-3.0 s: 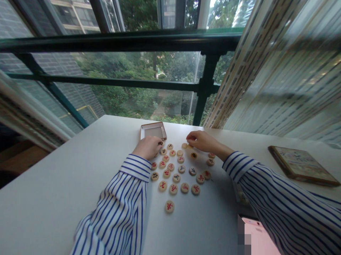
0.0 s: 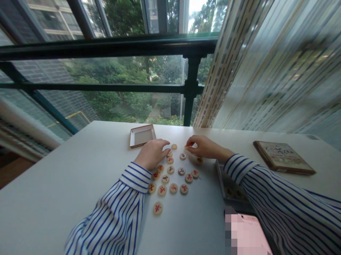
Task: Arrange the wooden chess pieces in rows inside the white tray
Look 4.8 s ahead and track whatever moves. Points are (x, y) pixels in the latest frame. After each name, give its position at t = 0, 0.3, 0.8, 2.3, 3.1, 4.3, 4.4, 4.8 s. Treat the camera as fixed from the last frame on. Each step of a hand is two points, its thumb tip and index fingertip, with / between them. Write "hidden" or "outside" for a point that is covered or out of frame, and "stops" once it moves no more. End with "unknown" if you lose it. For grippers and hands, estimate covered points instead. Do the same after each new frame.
round wooden chess piece with black character: (174, 147) (174, 147) (174, 147) (175, 140) (185, 146) (218, 166) (221, 169) (228, 172)
left hand: (170, 149)/(170, 144) (172, 150)/(173, 145) (177, 148)/(177, 148) (174, 137)/(175, 141) (186, 145)/(187, 146) (221, 163)/(220, 165) (224, 165)/(221, 165) (230, 169)/(227, 168)
right hand: (188, 148)/(187, 148) (189, 149)/(189, 149) (192, 148)/(191, 146) (181, 144)/(177, 138) (192, 145)/(186, 145) (225, 165)/(219, 164) (227, 166)/(220, 165) (234, 170)/(227, 169)

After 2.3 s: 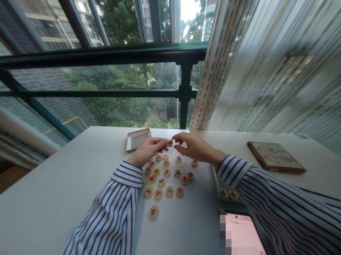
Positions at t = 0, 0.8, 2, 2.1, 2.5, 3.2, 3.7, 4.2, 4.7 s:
round wooden chess piece with black character: (170, 143) (180, 149) (212, 168) (215, 170) (221, 173) (225, 179) stops
left hand: (169, 141)/(171, 144) (180, 148)/(181, 149) (213, 164)/(213, 166) (216, 166)/(214, 166) (223, 170)/(221, 169) (224, 179)/(225, 174) (223, 180)/(220, 176) stops
right hand: (176, 147)/(172, 141) (186, 148)/(180, 148) (217, 167)/(212, 165) (219, 167)/(213, 166) (226, 171)/(220, 170) (231, 181)/(223, 177) (231, 184)/(224, 180) (228, 186)/(225, 183) (231, 182)/(224, 181)

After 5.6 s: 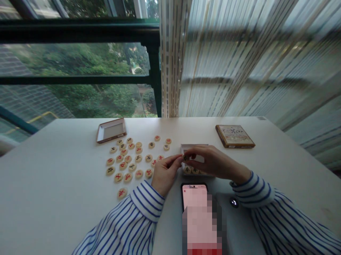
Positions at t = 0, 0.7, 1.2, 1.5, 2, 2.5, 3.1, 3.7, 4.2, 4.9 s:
right hand: (188, 163)/(183, 158) (188, 161)/(186, 158) (188, 162)/(187, 160) (188, 162)/(188, 161) (188, 163)/(187, 163) (189, 163)/(187, 165) (189, 164)/(186, 164) (189, 163)/(186, 164) (190, 160)/(187, 161) (198, 143)/(196, 144)

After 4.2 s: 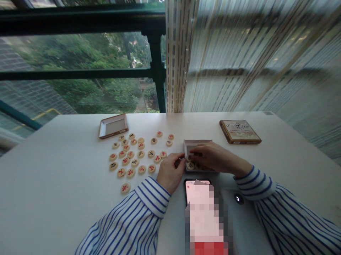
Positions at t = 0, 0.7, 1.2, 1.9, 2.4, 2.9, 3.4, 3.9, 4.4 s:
left hand: (184, 160)/(186, 154) (182, 157)/(184, 152) (185, 159)/(187, 155) (152, 142)/(151, 137) (121, 135)/(122, 131) (118, 147)/(120, 145) (137, 162)/(138, 158) stops
right hand: (193, 156)/(190, 158) (202, 139)/(200, 139) (201, 142)/(198, 142) (198, 147)/(192, 144) (197, 149)/(190, 146) (188, 154)/(183, 149) (156, 159)/(153, 159) (148, 162)/(148, 161) (149, 162)/(149, 162)

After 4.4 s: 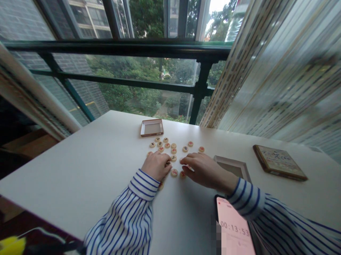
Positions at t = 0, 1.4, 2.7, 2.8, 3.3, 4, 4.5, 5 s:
round wooden chess piece with black character: (168, 164) (183, 160) (218, 168) (220, 168) (225, 169) (226, 172) (226, 170) (226, 168)
left hand: (170, 164)/(170, 162) (184, 161)/(185, 150) (219, 172)/(223, 159) (221, 172)/(225, 159) (226, 173)/(230, 160) (225, 177)/(231, 165) (225, 175)/(223, 167) (224, 171)/(223, 167)
right hand: (185, 168)/(182, 167) (212, 166)/(205, 163) (240, 171)/(236, 174) (240, 171)/(236, 174) (238, 169)/(234, 171) (231, 174)/(225, 172) (233, 171)/(229, 168) (234, 173)/(224, 165)

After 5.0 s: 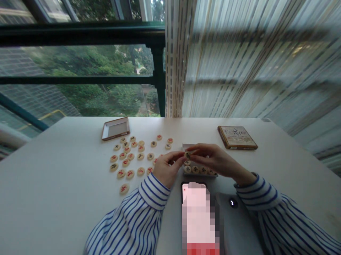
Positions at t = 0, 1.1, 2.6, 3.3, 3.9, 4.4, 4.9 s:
round wooden chess piece with black character: (188, 154) (190, 156) (194, 161) stops
right hand: (191, 158)/(185, 152) (192, 162)/(187, 157) (195, 162)/(196, 162) (197, 162)/(196, 163) stops

